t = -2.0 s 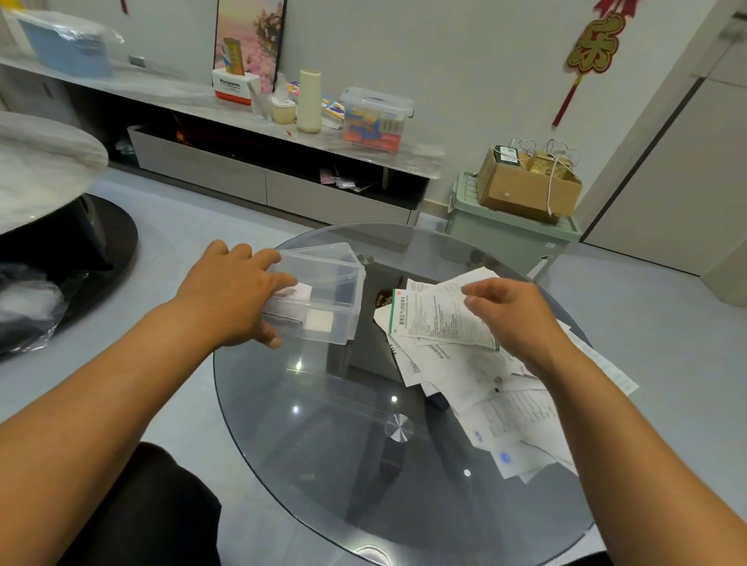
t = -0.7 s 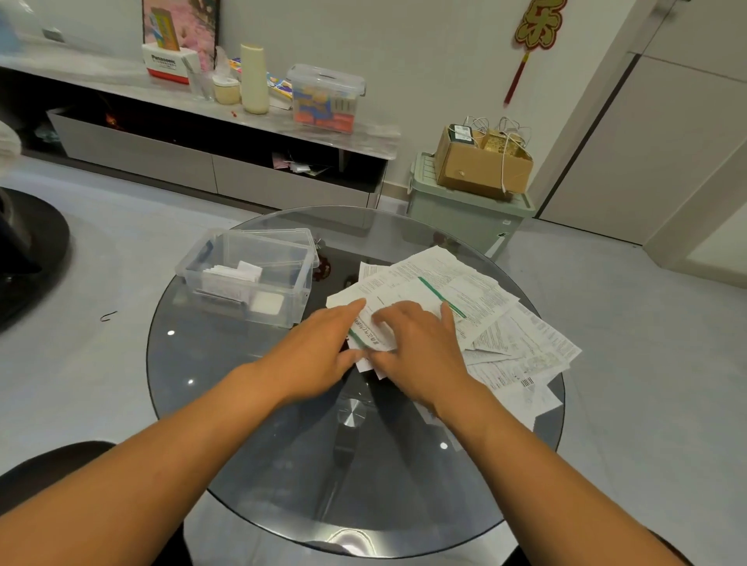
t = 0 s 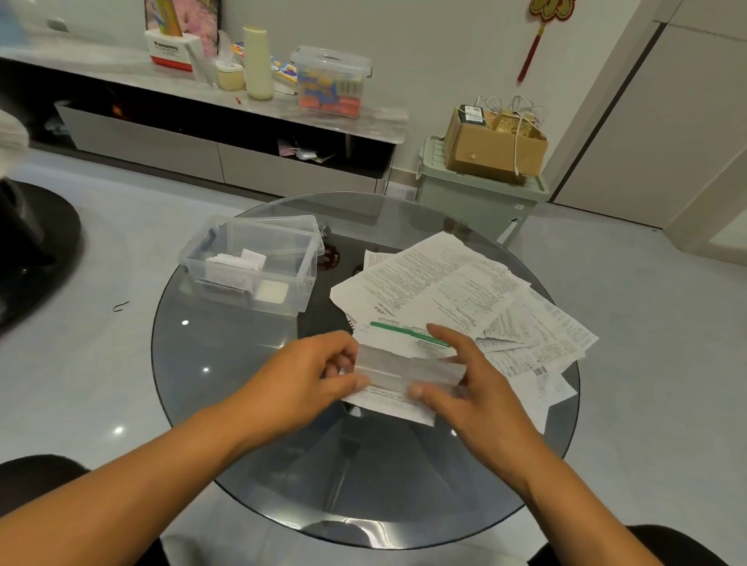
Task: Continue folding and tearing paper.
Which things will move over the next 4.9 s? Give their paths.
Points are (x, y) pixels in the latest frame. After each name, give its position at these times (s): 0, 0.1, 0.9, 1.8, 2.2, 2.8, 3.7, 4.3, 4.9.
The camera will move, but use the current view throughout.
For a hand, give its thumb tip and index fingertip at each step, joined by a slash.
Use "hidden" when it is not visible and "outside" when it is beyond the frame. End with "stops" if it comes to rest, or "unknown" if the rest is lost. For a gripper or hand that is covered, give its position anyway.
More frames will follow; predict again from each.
leaflet with green stripe: (405, 359) (412, 353) (420, 350) (413, 328) (409, 327) (422, 319) (376, 351) (322, 350) (282, 321)
small printed leaflet: (391, 406) (391, 406) (391, 406) (391, 406) (391, 406) (391, 406) (391, 406) (402, 375) (382, 374)
left hand: (368, 381)/(365, 369) (376, 370)/(371, 330) (395, 380)/(402, 334) (388, 344)/(387, 299) (390, 346)/(405, 315) (392, 321)/(386, 310) (364, 334)/(368, 345) (317, 341)/(303, 347) (377, 385)/(393, 343)
right hand: (414, 387)/(425, 331) (420, 369)/(440, 317) (423, 398)/(410, 350) (439, 343)/(455, 313) (431, 332)/(445, 303) (407, 344)/(410, 333) (388, 347)/(402, 366) (436, 354)/(451, 333) (432, 339)/(426, 311)

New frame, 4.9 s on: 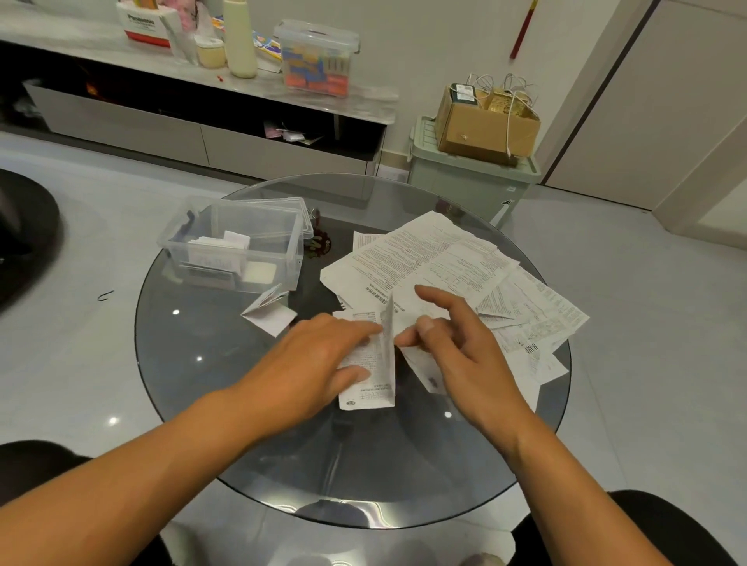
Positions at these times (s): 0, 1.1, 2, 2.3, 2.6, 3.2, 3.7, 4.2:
small printed leaflet: (371, 356) (380, 320) (364, 343) (363, 361) (368, 342) (317, 339) (266, 336) (266, 336)
large printed leaflet: (418, 266) (418, 266) (418, 266) (418, 266) (418, 266) (418, 266) (417, 271) (418, 331)
left hand: (367, 368)/(382, 325) (370, 342)/(349, 326) (353, 320)/(367, 320) (364, 347)/(361, 316) (321, 265)/(312, 253) (352, 353)/(357, 342) (347, 343)/(357, 283) (371, 371)/(391, 317)
right hand: (422, 319)/(416, 291) (386, 341)/(405, 350) (395, 353)/(374, 346) (375, 344)/(372, 338) (384, 337)/(382, 342) (372, 316)/(362, 295) (416, 327)/(418, 348) (465, 332)/(449, 339)

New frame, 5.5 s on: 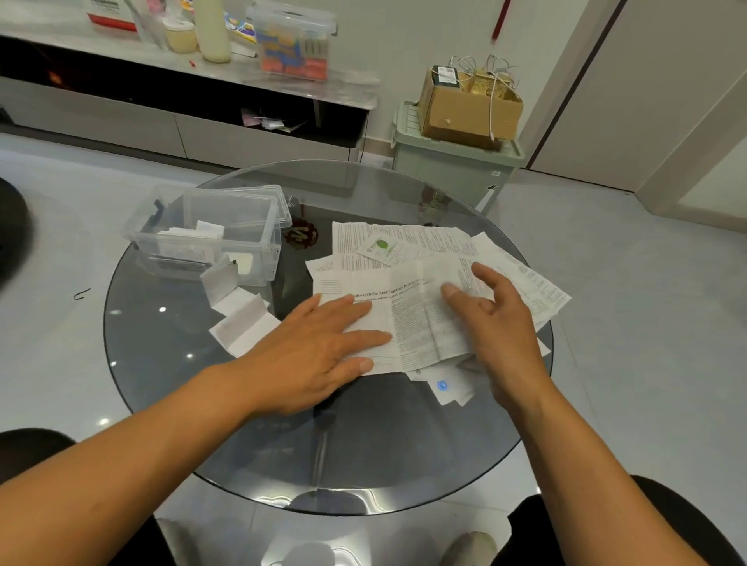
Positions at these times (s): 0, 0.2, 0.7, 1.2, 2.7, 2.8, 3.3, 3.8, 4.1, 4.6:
small printed leaflet: (245, 328) (245, 328) (245, 328) (245, 328) (245, 328) (245, 328) (245, 328) (242, 338) (240, 343) (261, 376)
large printed leaflet: (399, 316) (369, 314) (358, 318) (365, 318) (356, 322) (364, 310) (355, 322) (361, 303) (344, 312) (323, 330)
left hand: (371, 359)/(389, 325) (371, 370)/(357, 261) (346, 323)/(359, 306) (356, 324)/(353, 303) (357, 309)/(357, 263) (359, 312)/(352, 272) (344, 296)/(358, 304) (299, 261)/(301, 263) (255, 304)/(234, 300) (285, 349)/(268, 355)
right hand: (447, 280)/(468, 260) (423, 288)/(390, 297) (410, 343)/(383, 311) (395, 324)/(396, 305) (373, 311)/(370, 312) (384, 302)/(378, 307) (385, 324)/(370, 319) (376, 300)/(376, 320) (361, 302)/(362, 323) (340, 320)/(343, 336)

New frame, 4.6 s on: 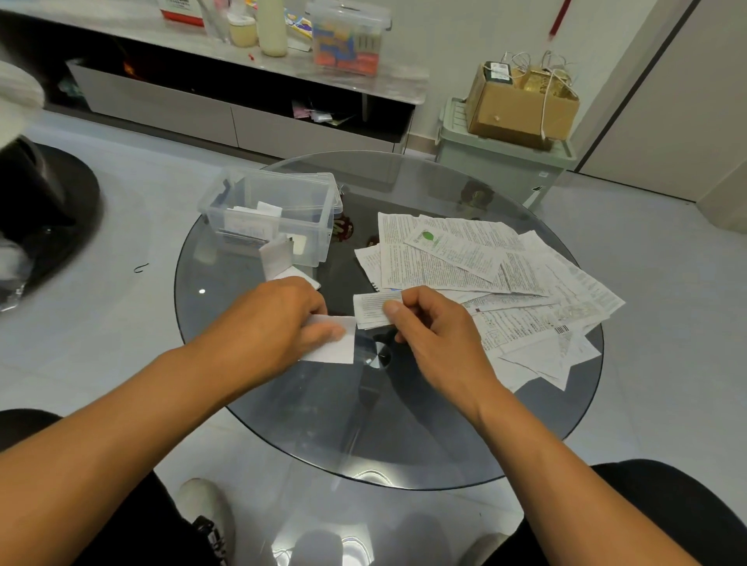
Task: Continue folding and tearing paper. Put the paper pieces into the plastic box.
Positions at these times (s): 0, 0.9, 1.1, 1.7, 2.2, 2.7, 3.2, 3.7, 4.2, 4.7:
clear plastic box: (270, 218) (270, 218) (270, 218) (270, 218) (270, 218) (270, 218) (270, 218) (278, 220) (331, 276) (332, 283)
leaflet with green stripe: (284, 264) (284, 264) (284, 264) (284, 264) (300, 280) (341, 290) (382, 309) (417, 276) (348, 191) (297, 233)
small printed leaflet: (330, 340) (360, 333) (371, 311) (403, 301) (402, 302) (384, 324) (383, 323) (417, 279) (348, 193) (300, 236)
large printed leaflet: (376, 309) (377, 307) (378, 301) (404, 298) (403, 298) (383, 319) (382, 319) (418, 281) (359, 199) (310, 239)
left hand: (337, 326)/(321, 330) (391, 303)/(364, 309) (380, 312)/(374, 314) (256, 217)/(248, 232) (317, 296)/(288, 262) (340, 299)/(336, 292) (373, 322)/(379, 318) (274, 230)/(277, 208) (343, 323)/(337, 252) (309, 312)/(307, 276)
right hand: (391, 302)/(392, 318) (375, 317)/(370, 320) (386, 308)/(386, 307) (402, 296)/(399, 294) (407, 296)/(403, 295) (389, 308)/(375, 282) (378, 312)/(391, 286) (418, 277)/(419, 278) (370, 190)/(368, 208) (315, 234)/(305, 242)

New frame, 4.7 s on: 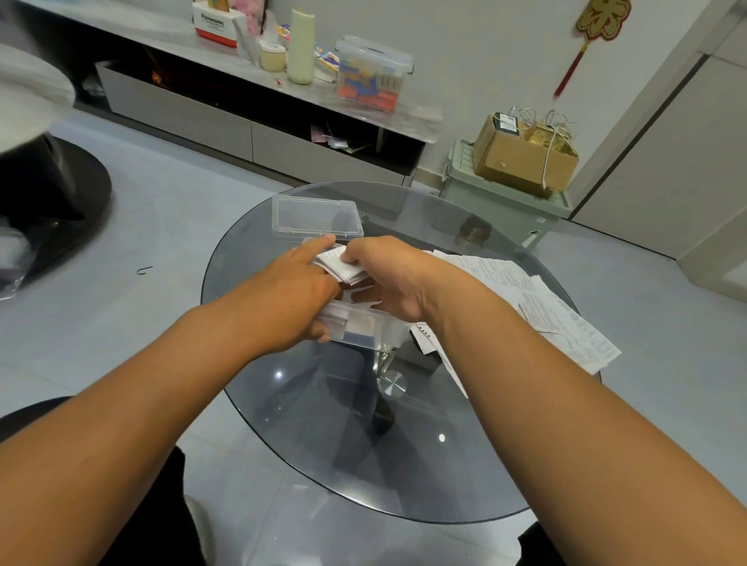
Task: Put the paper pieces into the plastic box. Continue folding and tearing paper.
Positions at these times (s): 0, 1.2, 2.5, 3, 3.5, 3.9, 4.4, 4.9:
clear plastic box: (354, 309) (351, 305) (349, 304) (333, 291) (333, 259) (336, 252) (326, 252) (326, 252)
leaflet with green stripe: (341, 264) (358, 282) hidden hidden hidden hidden hidden hidden
small printed leaflet: (341, 266) (357, 282) hidden hidden hidden hidden hidden hidden
large printed leaflet: (341, 266) (357, 282) hidden hidden hidden hidden hidden hidden
paper slip with green dot: (472, 286) (472, 286) (472, 286) (472, 286) (472, 286) (453, 279) (425, 348) (443, 356)
left hand: (330, 335)/(330, 300) (331, 340)/(325, 309) (320, 338)/(326, 290) (322, 325)/(330, 275) (310, 294)/(326, 235) (322, 295)/(339, 221) (410, 384)/(420, 289) (435, 380)/(425, 350)
right hand: (345, 262)/(335, 269) (378, 274)/(371, 273) (338, 274)/(340, 284) (339, 294)/(347, 293) (436, 279)/(451, 255) (468, 283)/(465, 300) (426, 362)/(435, 360) (443, 364)/(456, 323)

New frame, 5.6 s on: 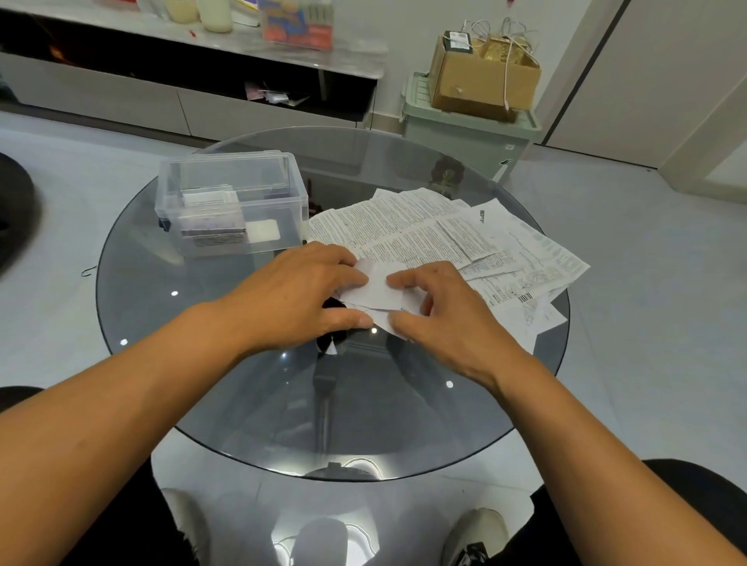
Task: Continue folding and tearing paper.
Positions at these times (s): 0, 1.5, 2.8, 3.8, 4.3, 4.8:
paper slip with green dot: (379, 288) (364, 287) (230, 263) stops
densely printed leaflet: (400, 233) (400, 233) (404, 221) (400, 293) (414, 294) (394, 294)
left hand: (373, 317)/(370, 278) (364, 262)/(381, 289) (339, 307)/(349, 293) (366, 358)/(374, 309) (357, 302)/(367, 295) (357, 314)/(360, 226)
right hand: (389, 313)/(387, 281) (388, 290)/(365, 274) (354, 269)/(379, 252) (474, 322)/(465, 308) (454, 339)/(440, 296) (424, 300)/(451, 238)

